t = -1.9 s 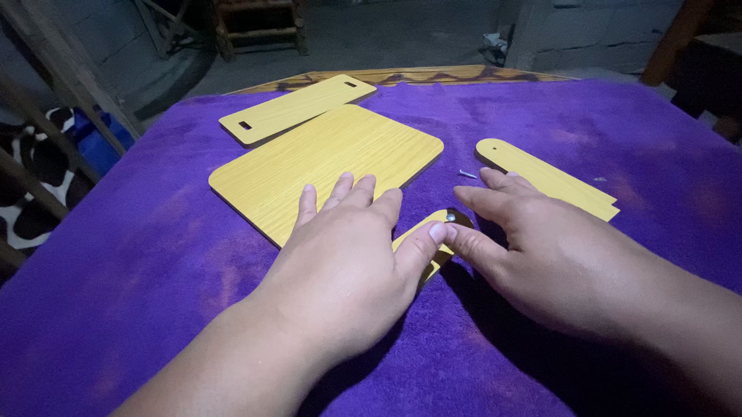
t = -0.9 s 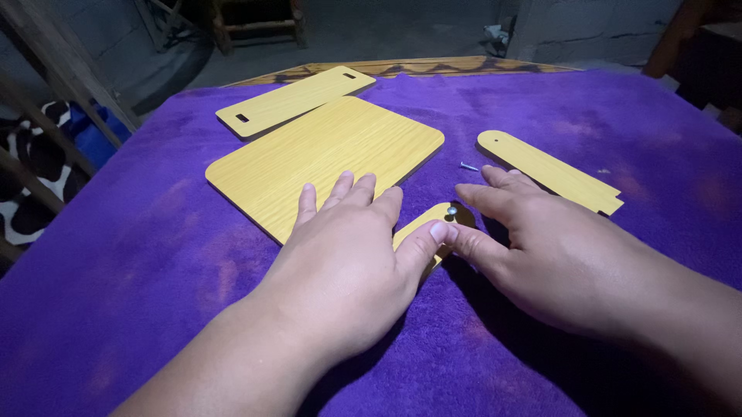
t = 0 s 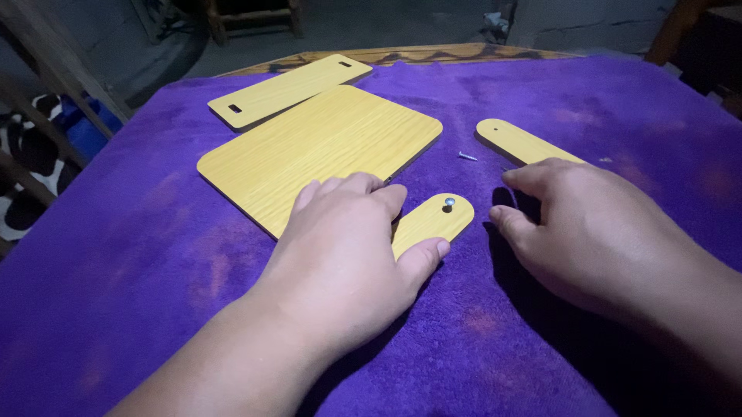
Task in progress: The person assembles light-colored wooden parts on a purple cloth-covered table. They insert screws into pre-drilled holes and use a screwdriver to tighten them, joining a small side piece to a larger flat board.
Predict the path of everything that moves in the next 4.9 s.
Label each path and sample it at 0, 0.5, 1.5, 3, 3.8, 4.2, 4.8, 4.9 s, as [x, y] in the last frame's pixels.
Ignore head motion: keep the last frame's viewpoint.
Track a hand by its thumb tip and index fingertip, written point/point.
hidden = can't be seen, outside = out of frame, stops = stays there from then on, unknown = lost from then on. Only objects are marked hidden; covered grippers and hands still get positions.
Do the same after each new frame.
narrow wooden side piece with rounded end: [413, 241] [413, 241] [413, 241] [418, 256] [430, 250] [403, 228] [393, 226] [392, 226]
small silver screw: [449, 203] hidden hidden [485, 152] [475, 144] [430, 151] [431, 178] [423, 191]
left hand: [435, 250]/[394, 206] [398, 233]/[373, 202] [392, 208]/[352, 195] [449, 196]/[446, 183] [447, 159]/[486, 157] [401, 133]/[444, 140] [389, 140]/[423, 154] [394, 148]/[427, 163]
right hand: [504, 219]/[525, 189] [450, 218]/[461, 194] [447, 214]/[457, 210] [495, 155]/[495, 136] [483, 148]/[473, 120] [452, 155]/[451, 129] [452, 188]/[445, 163] [453, 192]/[442, 172]

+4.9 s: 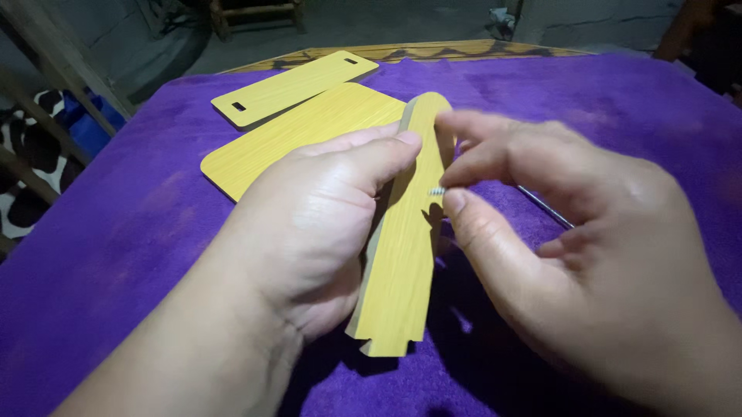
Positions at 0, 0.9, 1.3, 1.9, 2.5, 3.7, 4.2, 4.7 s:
narrow wooden side piece with rounded end: [406, 229] [427, 229] [425, 234] [416, 235] [417, 234] [412, 243] stops
small silver screw: [437, 192] [479, 130] [470, 143] [464, 147] [468, 143] [467, 151] hidden hidden
left hand: [406, 147]/[440, 163] [435, 146]/[456, 138] [436, 152]/[458, 140] [436, 154]/[463, 143] [446, 152]/[467, 144] [436, 165]/[463, 162] [416, 159]/[431, 176] [298, 176]/[286, 200]
right hand: [470, 193]/[458, 173] [493, 136]/[491, 114] [486, 151]/[485, 124] [478, 159]/[478, 133] [490, 138]/[479, 145] [482, 163]/[481, 146] [471, 169]/[476, 152] [475, 182]/[464, 181]

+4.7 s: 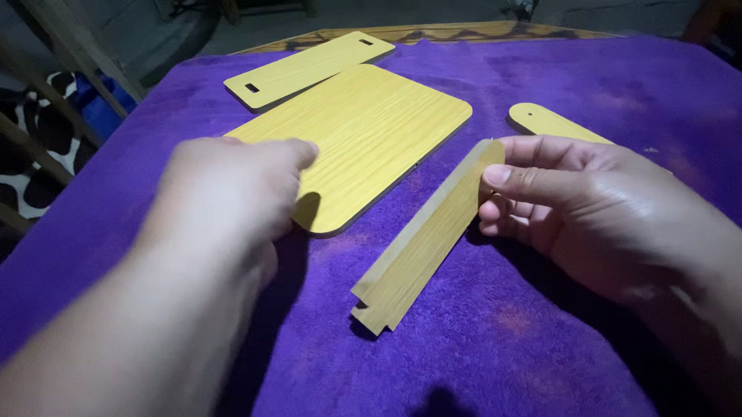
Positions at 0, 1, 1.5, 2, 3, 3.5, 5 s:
narrow wooden side piece with rounded end: [429, 235] [410, 225] [426, 225] [464, 213] stops
large rounded wooden board: [354, 139] [360, 150] [353, 166] [372, 155] [405, 140] [397, 132] [401, 138]
left hand: [311, 160]/[298, 184] [346, 167]/[272, 96] [275, 126]/[268, 111] [280, 117]/[290, 113] [303, 96]/[313, 88] [300, 87]/[305, 80] [324, 102]/[325, 106]
right hand: [494, 170]/[482, 169] [475, 161]/[458, 167] [490, 158]/[476, 163] [544, 154]/[522, 134] [541, 147]/[525, 131] [534, 143]/[517, 129] [517, 132]/[486, 107]

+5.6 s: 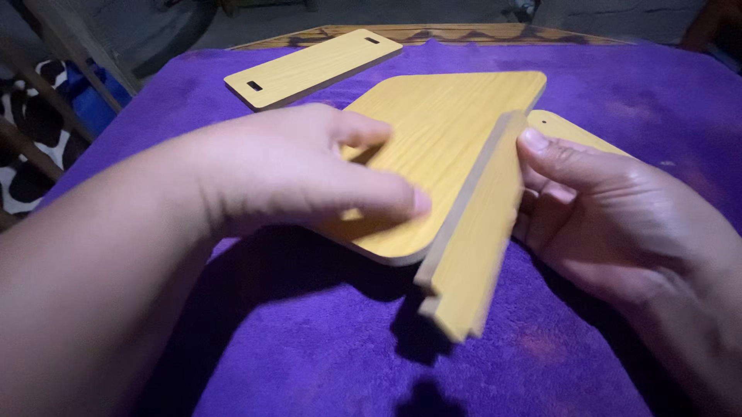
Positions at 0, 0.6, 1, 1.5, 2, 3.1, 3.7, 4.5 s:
narrow wooden side piece with rounded end: [481, 226] [476, 194] [478, 144] [478, 175] [446, 160] [478, 104] [449, 167] [464, 138]
large rounded wooden board: [427, 151] [391, 117] [412, 101] [424, 101] [425, 39] [526, 20] [404, 78] [405, 60]
small silver screw: hidden hidden hidden hidden hidden [486, 66] [486, 57] [483, 27]
left hand: [407, 207]/[368, 138] [407, 242]/[437, 109] [456, 130]/[504, 53] [422, 141]/outside [368, 170]/[458, 101] [434, 170]/[420, 137] [371, 151]/[366, 132] [384, 100]/[394, 88]
right hand: [526, 125]/[527, 150] [535, 102]/[507, 110] [541, 22]/[507, 39] [522, 43]/[506, 87] [500, 16]/[478, 42] [506, 45]/[475, 71] [499, 7]/[467, 38] [573, 212]/[569, 187]

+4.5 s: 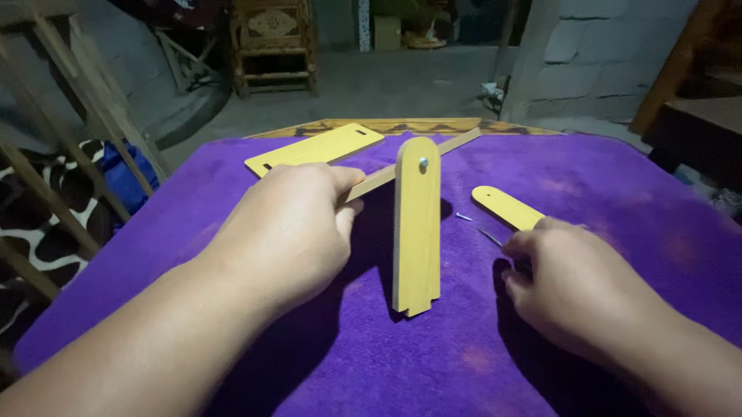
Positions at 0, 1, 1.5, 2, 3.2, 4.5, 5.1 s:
narrow wooden side piece with rounded end: [417, 227] [414, 229] [412, 230] [406, 226] [402, 231] [403, 244] [403, 249]
large rounded wooden board: [377, 180] [385, 177] [379, 178] [367, 181] [362, 184] [355, 188] [351, 191]
small silver screw: [423, 162] [418, 165] [410, 167] [398, 162] [394, 166] [383, 181] [377, 187]
green-handled screwdriver: [499, 242] [518, 191] [507, 201] [501, 207] [504, 191] [485, 167] [476, 191]
left hand: [363, 204]/[371, 195] [345, 204]/[374, 174] [345, 205]/[370, 177] [336, 202]/[358, 181] [328, 205]/[346, 186] [319, 220]/[334, 202] [315, 224]/[334, 201]
right hand: [511, 279]/[511, 260] [548, 221]/[545, 198] [540, 222]/[527, 202] [512, 228]/[510, 210] [504, 218]/[484, 191] [513, 161]/[513, 147] [494, 198]/[509, 179]

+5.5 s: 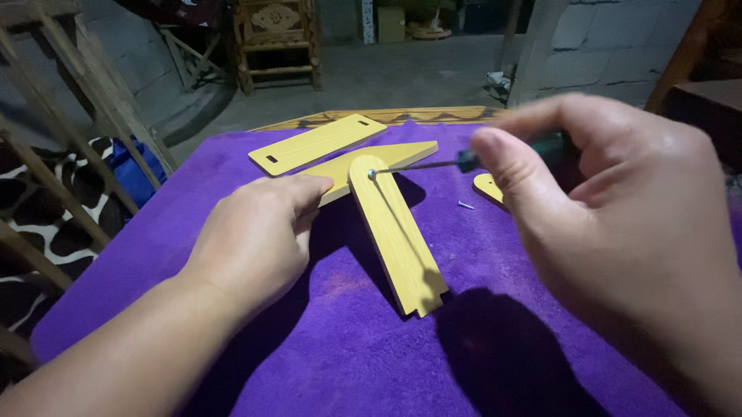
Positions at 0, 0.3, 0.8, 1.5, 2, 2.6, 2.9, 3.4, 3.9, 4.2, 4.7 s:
narrow wooden side piece with rounded end: [397, 235] [394, 219] [392, 216] [400, 214] [373, 199] [390, 222] [405, 234] [392, 299] [394, 297] [394, 297] [391, 270]
large rounded wooden board: [339, 174] [340, 170] [343, 167] [346, 167] [336, 208] stops
small silver screw: [372, 174] [377, 156] [376, 157] [383, 165] [386, 194] [404, 210] [413, 219] [427, 235] [441, 251] [441, 251] [430, 231]
green-handled screwdriver: [467, 161] [480, 154] [483, 161] [485, 171] [482, 203] [533, 239] [483, 223] [461, 219] [493, 228] [461, 208] hidden
left hand: [309, 208]/[328, 186] [312, 195]/[326, 175] [394, 220]/[325, 217] [401, 235]/[350, 227] [350, 226]/[332, 208] [377, 244]/[360, 239] [392, 252]/[377, 249] [371, 261]/[350, 250] [356, 283]/[314, 247] [357, 280]/[324, 247] [343, 260]/[304, 215]
right hand: [484, 144]/[494, 134] [506, 137]/[508, 140] [507, 144]/[514, 146] [507, 157]/[505, 162] [509, 195]/[498, 195] [546, 242]/[536, 262] [457, 232]/[473, 258] [435, 252]/[441, 240] [512, 253]/[524, 202] [453, 275]/[444, 235] [450, 246]/[437, 233]

